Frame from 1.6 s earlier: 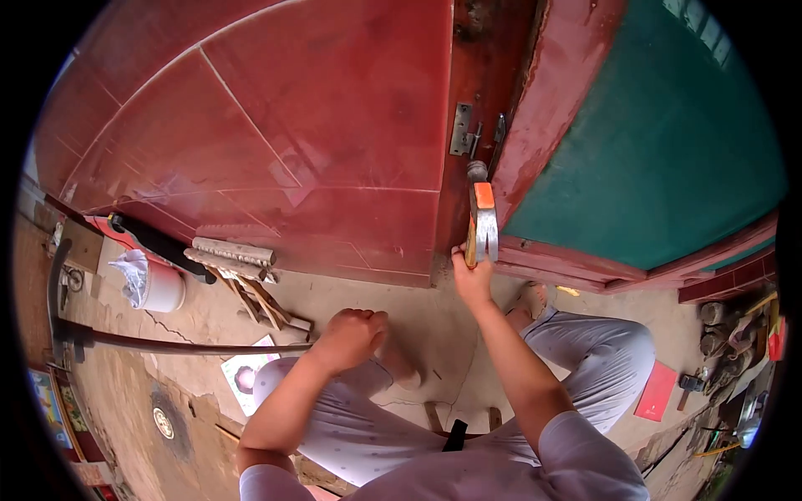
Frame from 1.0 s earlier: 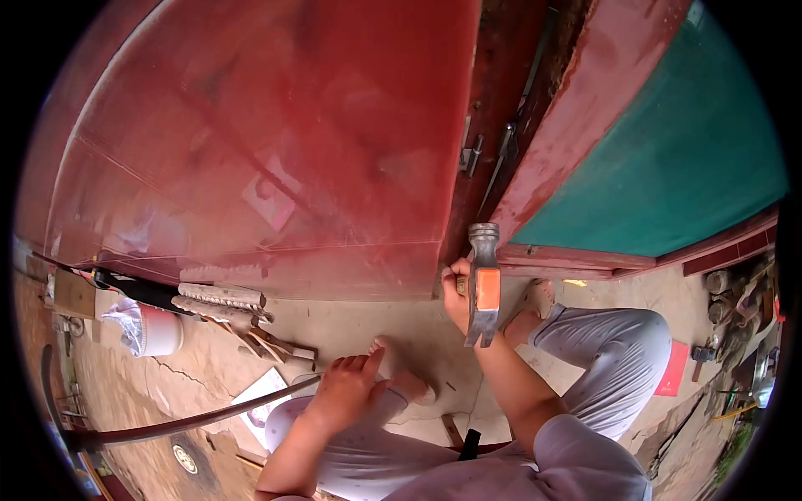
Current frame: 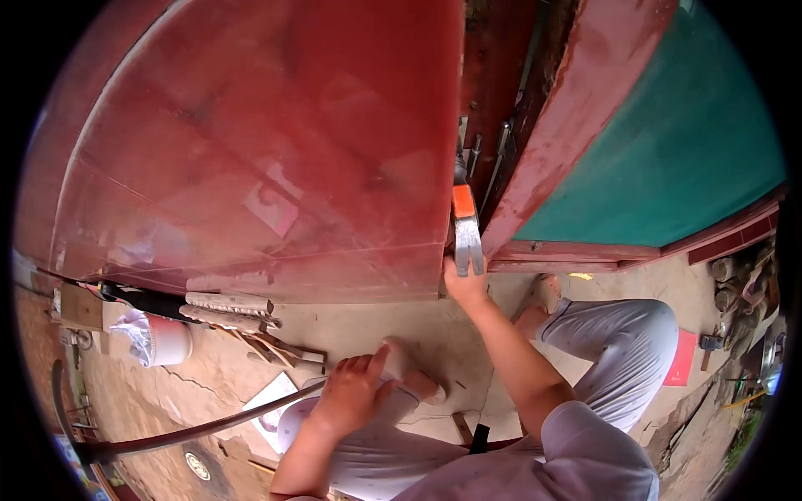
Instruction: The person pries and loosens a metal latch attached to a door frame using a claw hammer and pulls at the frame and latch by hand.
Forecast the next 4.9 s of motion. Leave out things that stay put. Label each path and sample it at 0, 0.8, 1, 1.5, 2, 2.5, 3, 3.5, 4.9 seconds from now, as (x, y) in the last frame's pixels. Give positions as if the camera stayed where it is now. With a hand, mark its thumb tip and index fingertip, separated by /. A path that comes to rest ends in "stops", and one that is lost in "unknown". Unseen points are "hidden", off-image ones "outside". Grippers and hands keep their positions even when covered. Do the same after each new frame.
claw hammer with orange and yellow handle: (465, 215) (475, 211) (492, 300) (511, 278) (571, 267) (484, 245) (482, 308) (475, 257) (488, 303)
left hand: (392, 384)/(384, 346) (394, 385)/(386, 346) (393, 384)/(386, 347) (400, 387)/(391, 352) (517, 353)/(503, 343) (480, 287)/(469, 280) (462, 268)/(473, 270) (477, 266)/(470, 261) (470, 267)/(483, 265)
right hand: (444, 256)/(447, 248) (450, 247)/(448, 252) (454, 262)/(453, 268) (470, 313)/(472, 322) (505, 337)/(505, 345) (455, 280)/(461, 288) (457, 271)/(465, 275) (453, 264)/(460, 259) (457, 274)/(469, 275)

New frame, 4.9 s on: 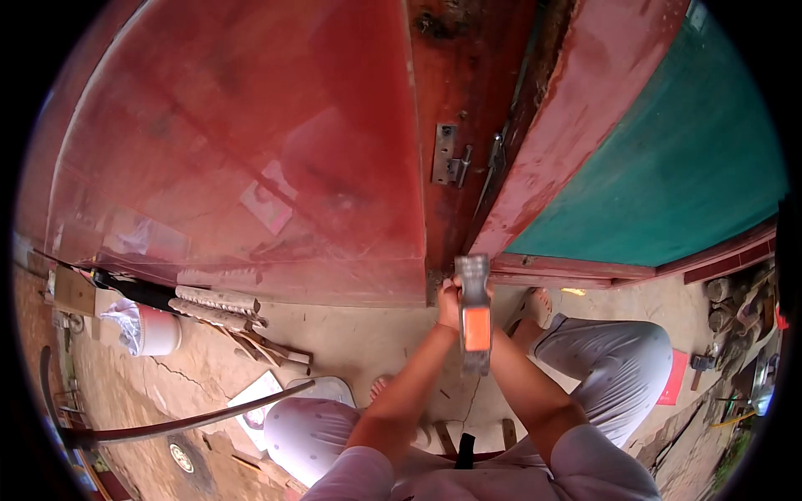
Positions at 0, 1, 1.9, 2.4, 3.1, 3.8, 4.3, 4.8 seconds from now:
claw hammer with orange and yellow handle: (474, 316) (475, 304) (466, 282) (452, 285) (458, 253) (471, 263) (482, 318) (455, 251)
left hand: (458, 278)/(472, 276) (469, 283)/(460, 282) (467, 278)/(465, 275) (470, 289)/(465, 284) (474, 286)/(468, 273) (474, 286)/(464, 278) (464, 280)/(476, 287) (472, 290)/(464, 284)
right hand: (443, 285)/(456, 287) (447, 282)/(455, 286) (437, 272)/(444, 269) (439, 284)/(451, 290) (445, 277)/(452, 275) (446, 279)/(451, 277) (450, 289)/(455, 290) (439, 280)/(445, 274)

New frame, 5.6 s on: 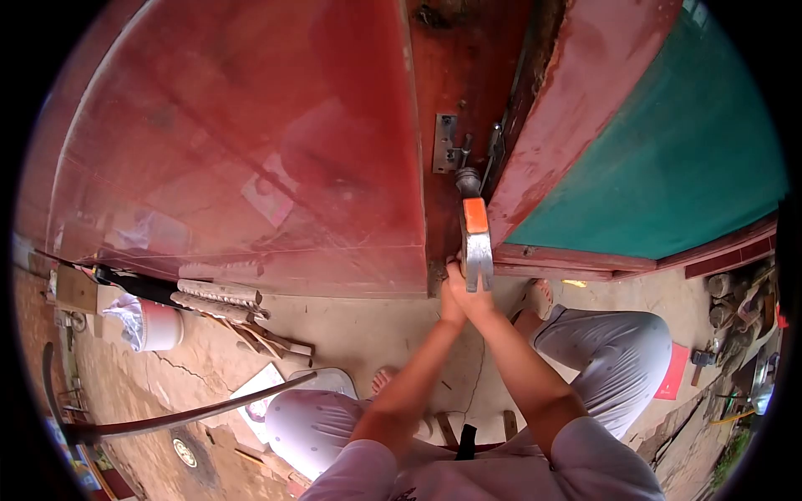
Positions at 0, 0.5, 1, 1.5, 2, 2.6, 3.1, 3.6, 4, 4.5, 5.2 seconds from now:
claw hammer with orange and yellow handle: (474, 229) (460, 313) (461, 250) (467, 222) (608, 314) (585, 357) (557, 293) (526, 271) (508, 254) (492, 241) (512, 256)
left hand: (475, 276)/(465, 266) (472, 279)/(468, 275) (474, 280)/(468, 274) (467, 276)/(461, 268) (493, 249)/(467, 214) (505, 226)/(463, 184) (477, 227)/(471, 199) (446, 224)/(452, 187) (444, 232)/(454, 188) (437, 219)/(445, 185) (464, 258)/(457, 190)
right hand: (443, 265)/(451, 257) (445, 278)/(460, 287) (448, 265)/(450, 266) (445, 265)/(448, 256) (543, 309)/(554, 316) (533, 342)/(539, 346) (516, 329)/(522, 336) (489, 317)/(495, 321) (473, 313)/(481, 326) (470, 292)/(474, 293) (476, 289)/(479, 288)

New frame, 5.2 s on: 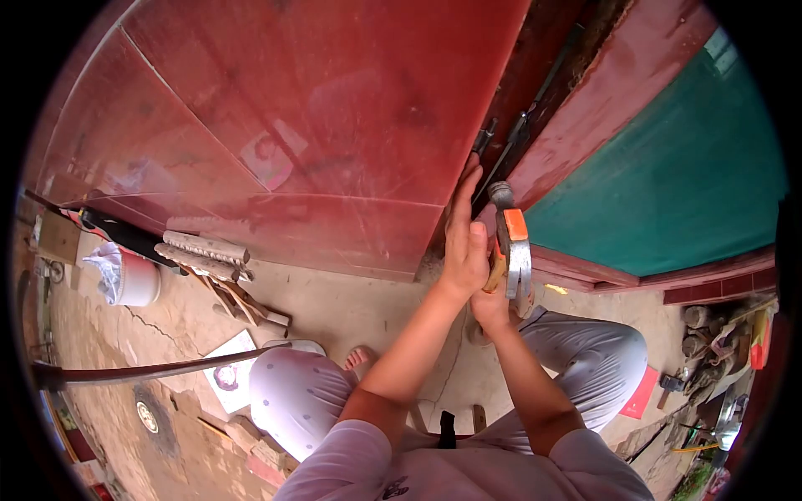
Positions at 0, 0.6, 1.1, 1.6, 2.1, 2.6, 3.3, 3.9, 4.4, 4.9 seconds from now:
claw hammer with orange and yellow handle: (509, 245) (487, 225) (473, 208) (485, 287) (470, 237) (549, 279) (518, 265) (484, 219) (539, 262) (494, 252)
left hand: (479, 227)/(476, 166) (449, 300)/(439, 276) (465, 269)/(454, 252) (465, 264)/(459, 254) (469, 276)/(463, 263) (475, 212)/(469, 176) (489, 208)/(475, 164) (450, 290)/(456, 269) (502, 201)/(472, 150) (472, 186)/(474, 153)
right hand: (470, 272)/(473, 271) (447, 265)/(451, 271) (442, 236)/(446, 240) (448, 251)/(451, 253) (441, 252)/(449, 241) (489, 266)/(489, 275) (474, 278)/(472, 285) (457, 257)/(458, 258) (491, 274)/(490, 281) (451, 284)/(451, 287)

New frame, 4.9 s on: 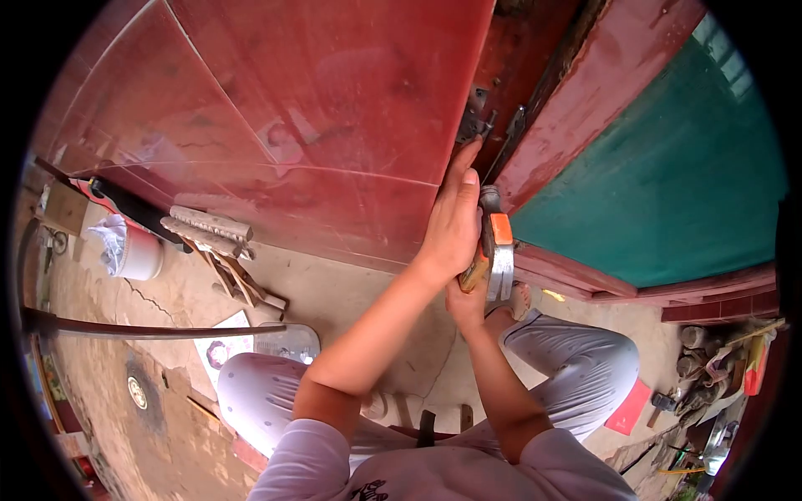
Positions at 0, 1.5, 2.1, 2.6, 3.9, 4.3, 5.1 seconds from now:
claw hammer with orange and yellow handle: (493, 248) (447, 195) (433, 190) (438, 213) (466, 214) (477, 184) (480, 202)
left hand: (469, 171)/(475, 143) (514, 124)/(528, 130) (523, 120)/(536, 130) (525, 125)/(534, 131) (419, 310)/(414, 284) (468, 286)/(460, 261) (465, 280)/(456, 268)
right hand: (447, 276)/(447, 279) (454, 238)/(457, 239) (447, 223)/(449, 225) (451, 236)/(454, 236) (442, 256)/(444, 261) (444, 241)/(447, 250) (442, 244)/(445, 251)

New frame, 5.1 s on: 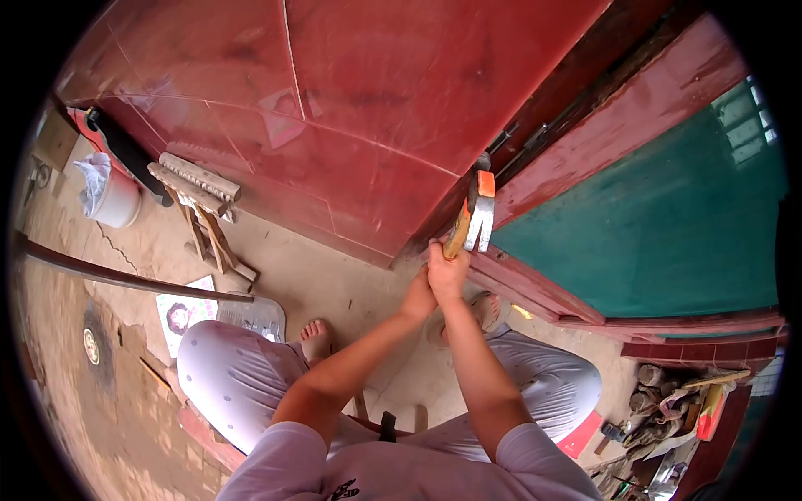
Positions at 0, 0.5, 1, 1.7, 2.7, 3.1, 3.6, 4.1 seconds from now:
claw hammer with orange and yellow handle: (476, 208) (474, 198) (478, 194) (474, 269) (457, 206) (463, 279) (471, 202) (462, 271)
left hand: (446, 281)/(438, 268) (452, 266)/(445, 251) (448, 267)/(442, 259) (446, 259)/(443, 256) (443, 263)/(440, 260) (443, 267)/(439, 267) (439, 260)/(435, 257) (437, 253)/(437, 252)
right hand: (434, 240)/(435, 248) (439, 228)/(441, 236) (436, 230)/(438, 237) (434, 243)/(437, 252) (434, 227)/(435, 232) (432, 250)/(435, 258) (436, 222)/(436, 231) (429, 240)/(431, 243)

